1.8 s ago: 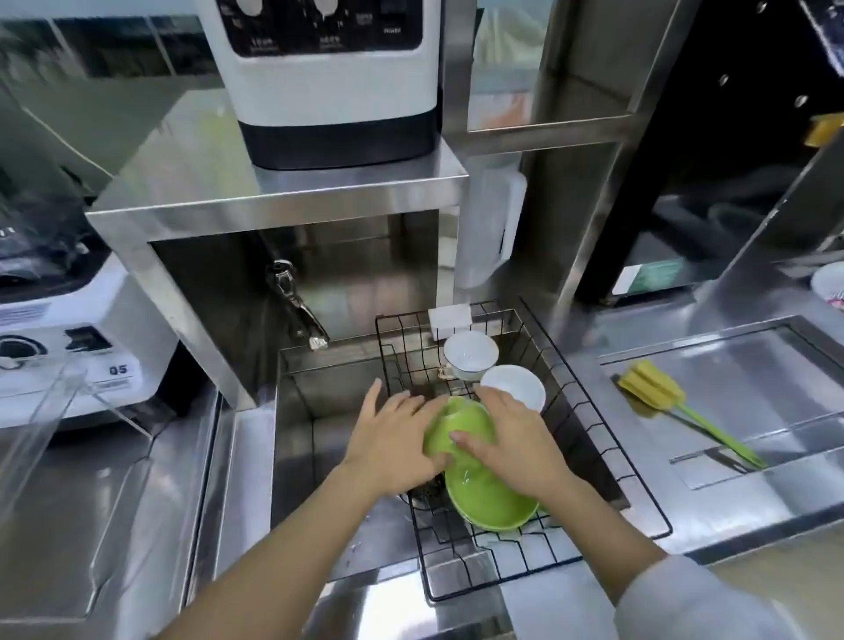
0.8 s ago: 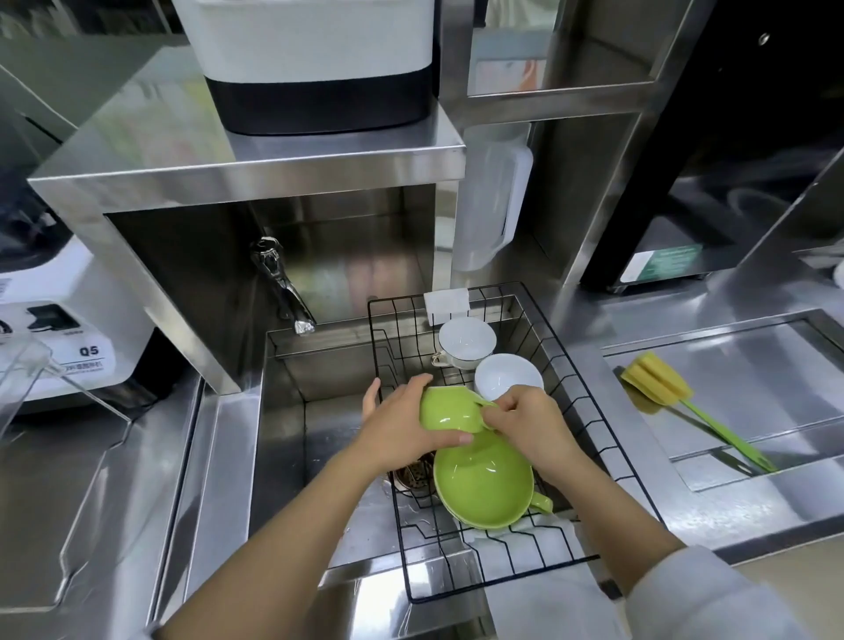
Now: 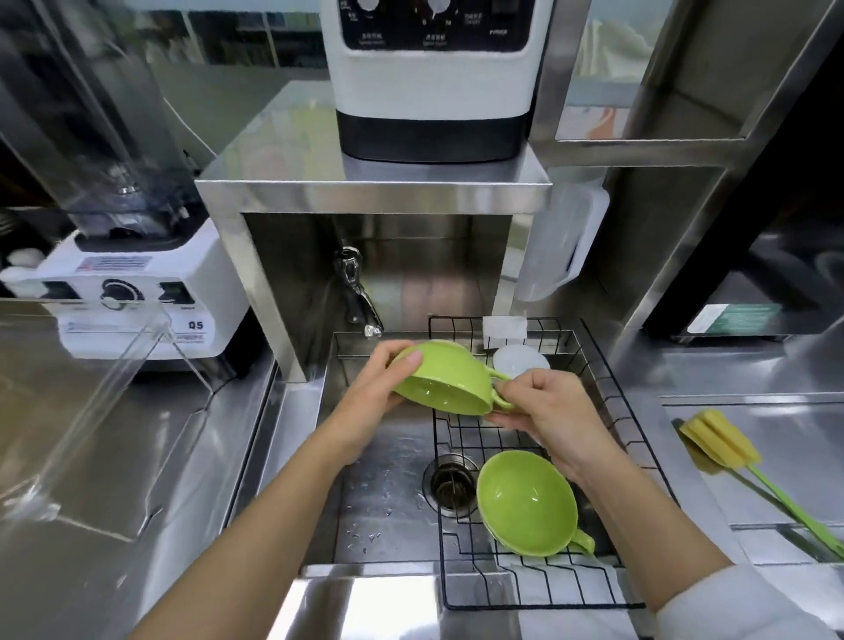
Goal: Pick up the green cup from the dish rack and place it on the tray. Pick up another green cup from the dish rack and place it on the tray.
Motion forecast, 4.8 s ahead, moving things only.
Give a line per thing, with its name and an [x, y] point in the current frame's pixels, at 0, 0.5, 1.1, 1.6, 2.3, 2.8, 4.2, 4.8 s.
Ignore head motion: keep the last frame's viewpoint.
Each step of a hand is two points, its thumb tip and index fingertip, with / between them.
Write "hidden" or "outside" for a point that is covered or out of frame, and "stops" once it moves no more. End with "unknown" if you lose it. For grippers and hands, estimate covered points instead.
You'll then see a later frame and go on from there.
green cup: [444, 377] [216, 347] outside outside outside outside stops
green cup: [527, 503] [527, 503] [527, 503] [527, 503] [527, 503] [527, 503] [523, 492] [414, 392]
left hand: [425, 358]/[430, 355] [108, 362]/[111, 342] outside outside outside outside/[3, 242] [475, 453]/[496, 437] [382, 358]/[392, 340]
right hand: [492, 384]/[503, 399] [235, 352]/[246, 378] outside outside outside [28, 314]/[73, 255] [567, 495]/[574, 506] [464, 369]/[441, 388]

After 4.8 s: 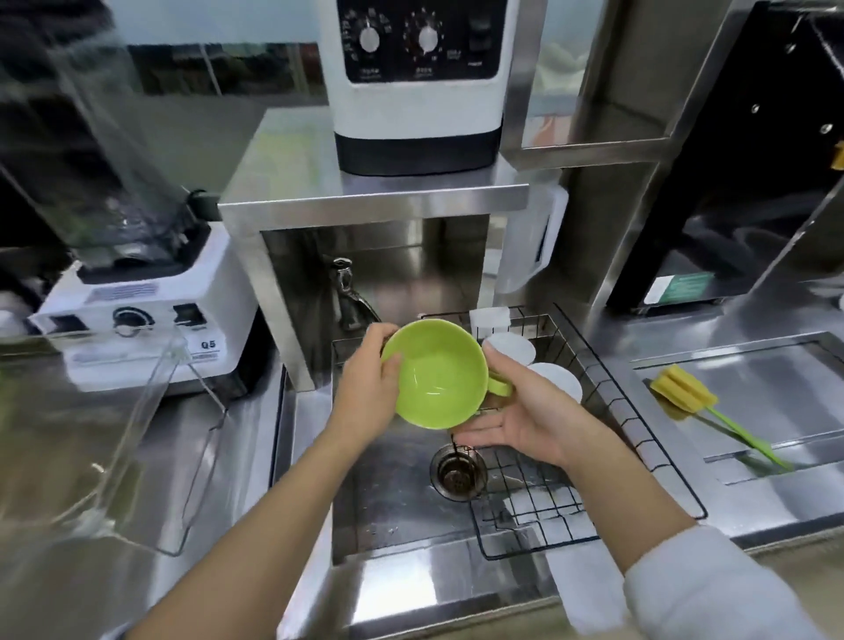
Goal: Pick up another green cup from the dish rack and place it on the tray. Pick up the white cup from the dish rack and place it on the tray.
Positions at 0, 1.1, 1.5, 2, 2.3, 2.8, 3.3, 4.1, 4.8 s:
green cup: [434, 373] outside [3, 395] [17, 390] [42, 382] stops
plain white cup: [557, 384] [557, 384] [557, 384] [557, 384] [557, 384] [557, 384] [541, 391] [529, 408] [507, 381]
left hand: [399, 349]/[405, 332] outside [38, 412]/[48, 375] [32, 403]/[18, 340] [53, 344]/[0, 292] [387, 347]/[359, 298] [546, 390]/[520, 362] [519, 368]/[525, 390] [501, 338]/[501, 377]
right hand: [478, 345]/[453, 369] outside/[47, 338] [27, 428]/[40, 351] [14, 423]/[56, 345] [25, 382]/[88, 294] [374, 352]/[425, 292] [535, 393]/[560, 377] [551, 360]/[561, 383] [524, 329]/[504, 346]

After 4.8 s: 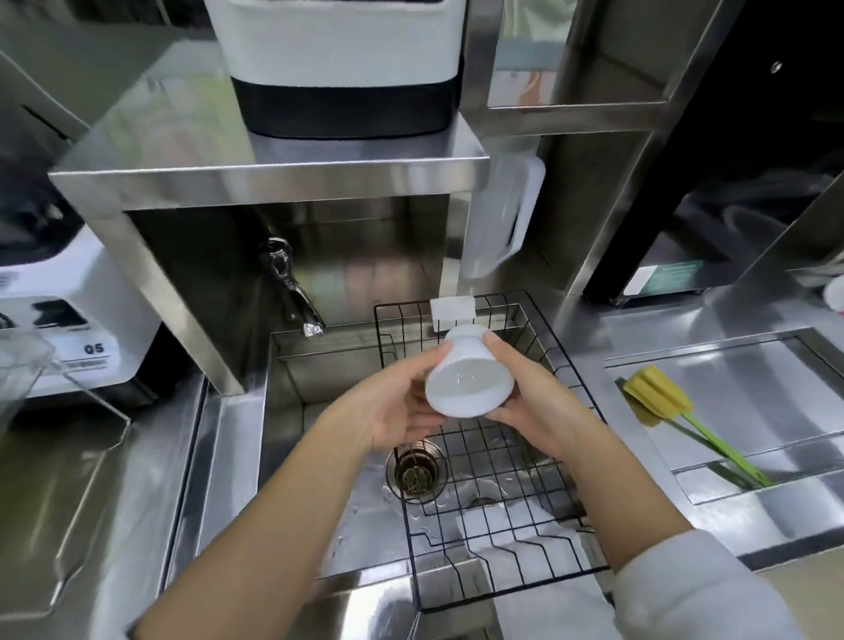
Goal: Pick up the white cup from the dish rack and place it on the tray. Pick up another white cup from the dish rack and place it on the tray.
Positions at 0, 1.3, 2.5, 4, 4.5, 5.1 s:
plain white cup: [468, 383] outside outside hidden hidden hidden
white cup with gold handle: [468, 335] hidden hidden [471, 348] [476, 354] [462, 347]
left hand: [455, 345]/[457, 387] outside outside [485, 373]/[469, 339] [471, 323]/[476, 341] [475, 308]/[450, 325]
right hand: [482, 336]/[461, 351] outside outside [467, 382]/[495, 335] [477, 383]/[496, 338] [485, 373]/[482, 338]

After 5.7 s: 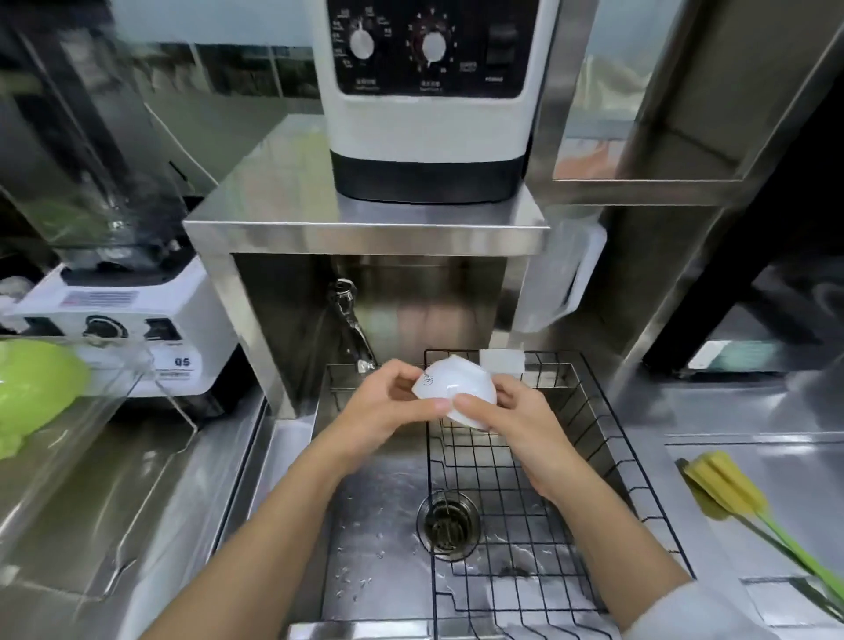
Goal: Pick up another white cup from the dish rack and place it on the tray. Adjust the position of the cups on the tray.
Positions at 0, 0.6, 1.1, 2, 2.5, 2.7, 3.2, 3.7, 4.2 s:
white cup with gold handle: [454, 389] [124, 392] outside outside outside stops
left hand: [454, 409]/[438, 385] [90, 442]/[81, 374] outside outside outside outside outside outside outside/[21, 340]
right hand: [454, 401]/[460, 381] [58, 453]/[124, 352] outside outside outside outside/[8, 354] outside/[45, 364] outside/[30, 355] outside/[44, 369]

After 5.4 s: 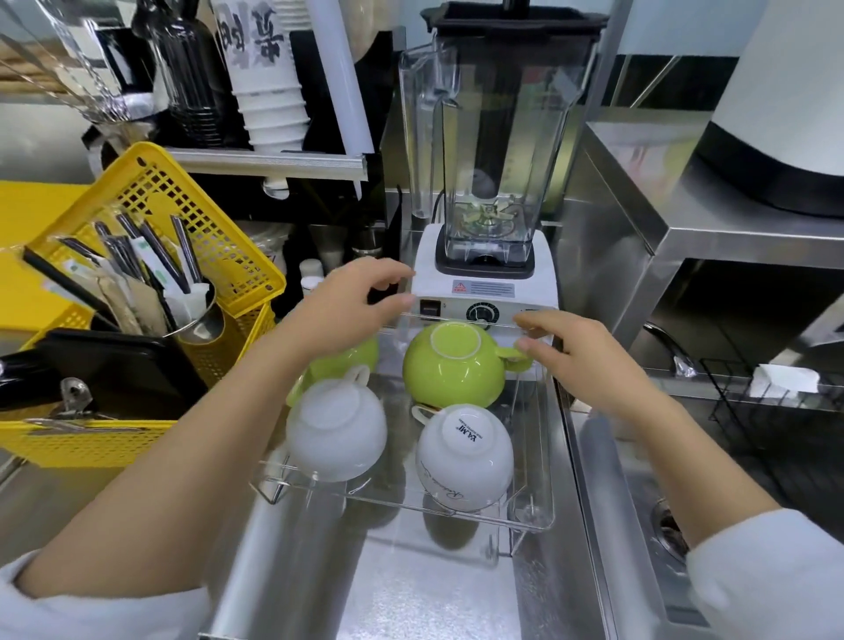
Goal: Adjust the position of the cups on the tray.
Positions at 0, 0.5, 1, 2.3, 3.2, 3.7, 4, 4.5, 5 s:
green cup: [339, 354] [339, 354] [315, 350] [339, 337] [355, 341] [335, 345] [327, 345] stops
plain white cup: [336, 429] [336, 429] [336, 429] [336, 429] [336, 429] [336, 429] [346, 428] [340, 423] [298, 431]
left hand: [415, 296]/[417, 271] [280, 333]/[342, 291] [297, 391]/[354, 298] [341, 370]/[337, 296] [374, 363]/[315, 303] [335, 335]/[323, 330] [376, 461]/[348, 371] [350, 467]/[349, 372] [278, 463]/[331, 374]
right hand: [516, 335]/[507, 311] [428, 315]/[419, 299] [308, 350]/[342, 336] [341, 372]/[339, 317] [387, 365]/[372, 326] [386, 367]/[359, 352] [377, 392]/[349, 367] [375, 402]/[361, 374] [354, 415]/[351, 408]

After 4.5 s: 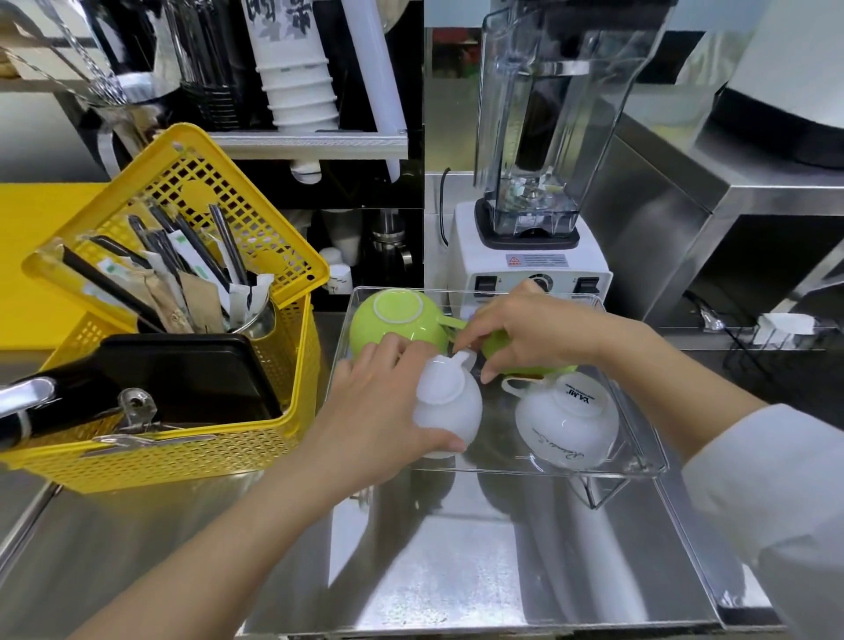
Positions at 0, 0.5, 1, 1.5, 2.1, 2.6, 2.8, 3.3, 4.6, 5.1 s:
plain white cup: [439, 402] [408, 413] stops
left hand: [470, 441]/[445, 350] [392, 447]/[430, 354] [455, 401]/[455, 333] [589, 435]/[562, 363] [551, 447]/[548, 382] [562, 443]/[566, 381] [564, 440]/[566, 378] [545, 428]/[567, 374] [601, 458]/[576, 365] [586, 435]/[575, 355]
right hand: [471, 378]/[446, 352] [457, 392]/[450, 386] [495, 370]/[486, 351] [575, 423]/[555, 371] [587, 433]/[559, 376] [592, 452]/[556, 367] [597, 453]/[552, 358] [587, 464]/[566, 348] [592, 438]/[590, 423] [598, 415]/[593, 398]

